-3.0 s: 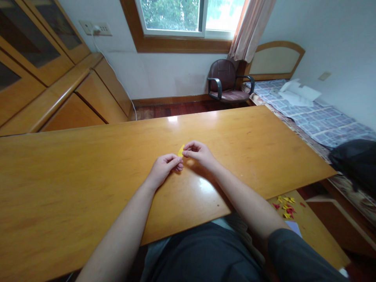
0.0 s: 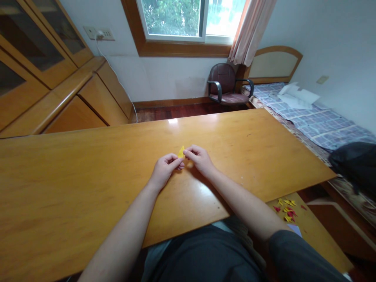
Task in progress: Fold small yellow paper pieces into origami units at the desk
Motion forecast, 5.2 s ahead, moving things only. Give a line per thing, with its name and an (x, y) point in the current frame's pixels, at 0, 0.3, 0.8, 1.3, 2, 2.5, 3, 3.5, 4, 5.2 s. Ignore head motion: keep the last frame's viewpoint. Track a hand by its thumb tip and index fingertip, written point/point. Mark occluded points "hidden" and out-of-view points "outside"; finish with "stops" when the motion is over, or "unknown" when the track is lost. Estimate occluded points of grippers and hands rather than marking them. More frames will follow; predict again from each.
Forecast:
left hand: (183, 160)/(180, 164) (183, 159)/(180, 164) (185, 162)/(182, 166) (185, 161)/(182, 166) (184, 159)/(182, 164) (183, 159)/(181, 163) (182, 158)/(181, 162) (179, 155)/(178, 158) (175, 153)/(176, 156) (174, 155)/(173, 157)
right hand: (185, 152)/(186, 157) (189, 147)/(187, 151) (184, 152)/(186, 155) (187, 150)/(187, 155) (182, 155)/(184, 158) (183, 153)/(186, 158) (184, 152)/(186, 157) (184, 153)/(187, 157) (185, 152)/(186, 157) (180, 158)/(184, 160)

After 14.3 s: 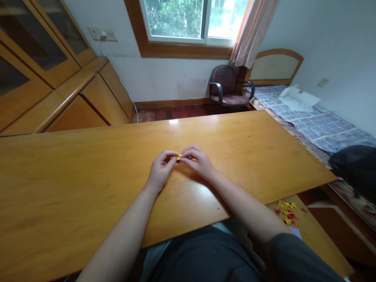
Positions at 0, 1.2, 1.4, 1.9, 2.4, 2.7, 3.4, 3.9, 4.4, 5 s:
right hand: (181, 160)/(182, 160) (183, 158)/(184, 156) (183, 159)/(184, 157) (183, 157)/(184, 156) (184, 156)/(184, 153) (183, 157)/(184, 155) (183, 157)/(184, 156) (183, 161)/(181, 160) (183, 160)/(184, 161) (184, 160)/(185, 154)

